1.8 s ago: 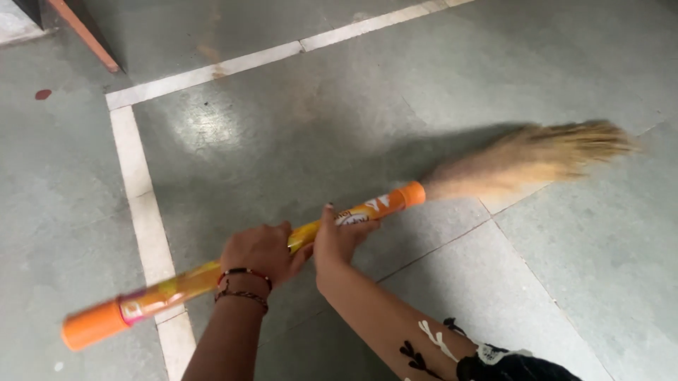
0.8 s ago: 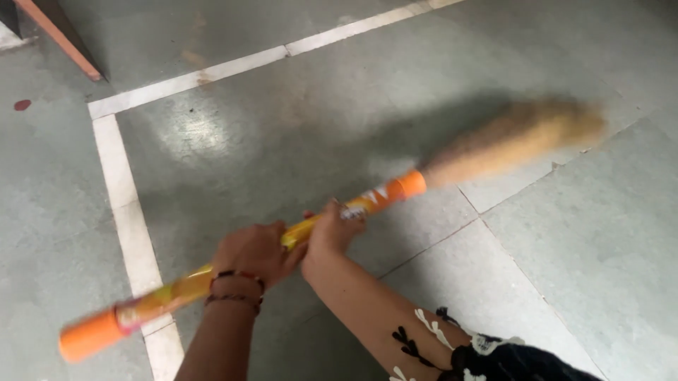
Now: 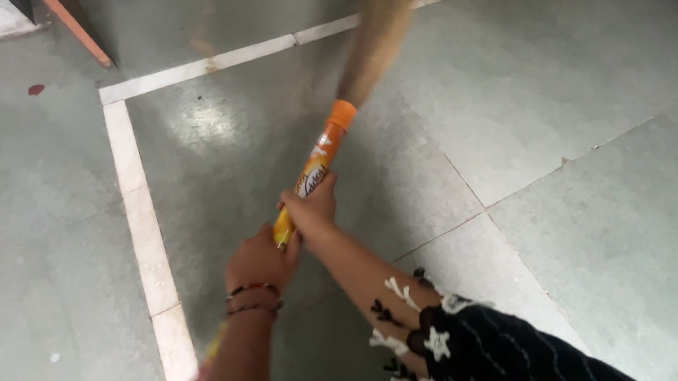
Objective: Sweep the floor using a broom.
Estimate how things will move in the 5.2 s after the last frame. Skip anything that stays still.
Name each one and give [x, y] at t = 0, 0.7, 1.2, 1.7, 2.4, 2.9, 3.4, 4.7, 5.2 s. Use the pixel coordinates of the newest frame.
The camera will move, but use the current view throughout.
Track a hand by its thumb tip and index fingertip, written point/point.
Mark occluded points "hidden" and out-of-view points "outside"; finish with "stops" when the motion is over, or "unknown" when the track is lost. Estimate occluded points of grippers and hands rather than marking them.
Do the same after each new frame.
grass broom with orange handle: [331, 138] [408, 197] [322, 137] [392, 211] [391, 191] [336, 167] [335, 210] [264, 175] [363, 205]
left hand: [295, 234]/[272, 243] [340, 257]/[323, 257] [307, 236]/[291, 244] [318, 264]/[302, 256] [303, 255]/[288, 250] [315, 245]/[295, 263] [264, 287]/[242, 294] [262, 241]/[233, 225] [263, 235]/[242, 225]
right hand: [282, 195]/[309, 173] [350, 224]/[399, 221] [290, 203]/[331, 168] [336, 228]/[389, 231] [324, 215]/[371, 211] [307, 212]/[347, 189] [293, 235]/[340, 221] [333, 240]/[335, 214] [429, 228]/[431, 212]

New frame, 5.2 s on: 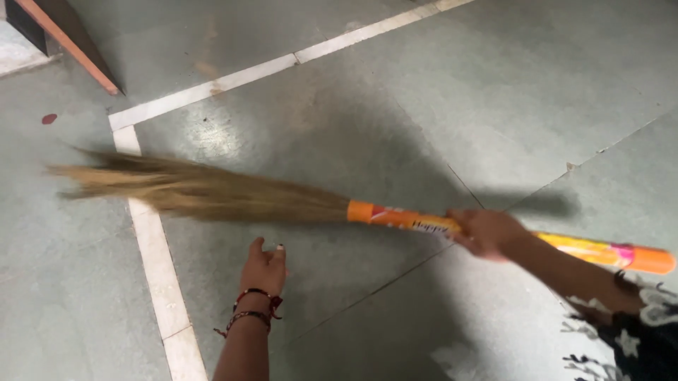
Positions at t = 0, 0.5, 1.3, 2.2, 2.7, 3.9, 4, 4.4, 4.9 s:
grass broom with orange handle: [376, 215] [329, 207] [344, 203] [201, 224] [163, 260] [246, 164] [283, 171] [389, 131] [294, 105]
left hand: [280, 248]/[259, 239] [271, 250]/[252, 240] [254, 237]/[246, 240] [239, 264]/[241, 267] [206, 273]/[190, 288] [282, 195]/[285, 208] [308, 189]/[310, 199] [372, 152]/[371, 161] [323, 117]/[340, 131]
right hand: [443, 235]/[444, 219] [403, 240]/[403, 229] [413, 242]/[410, 231] [274, 259]/[252, 236] [262, 301]/[235, 278] [312, 212]/[310, 190] [356, 204]/[360, 195] [458, 156]/[458, 147] [369, 142]/[357, 119]

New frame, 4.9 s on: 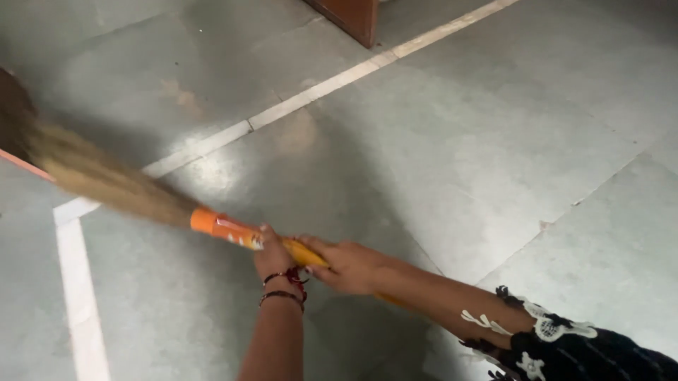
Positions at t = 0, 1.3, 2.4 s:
grass broom with orange handle: [220, 226] [171, 226] [195, 223]
left hand: [263, 225]/[287, 235] [183, 265]/[191, 265] [218, 235]/[242, 249]
right hand: [310, 271]/[298, 235] [242, 259]/[219, 238] [266, 284]/[250, 242]

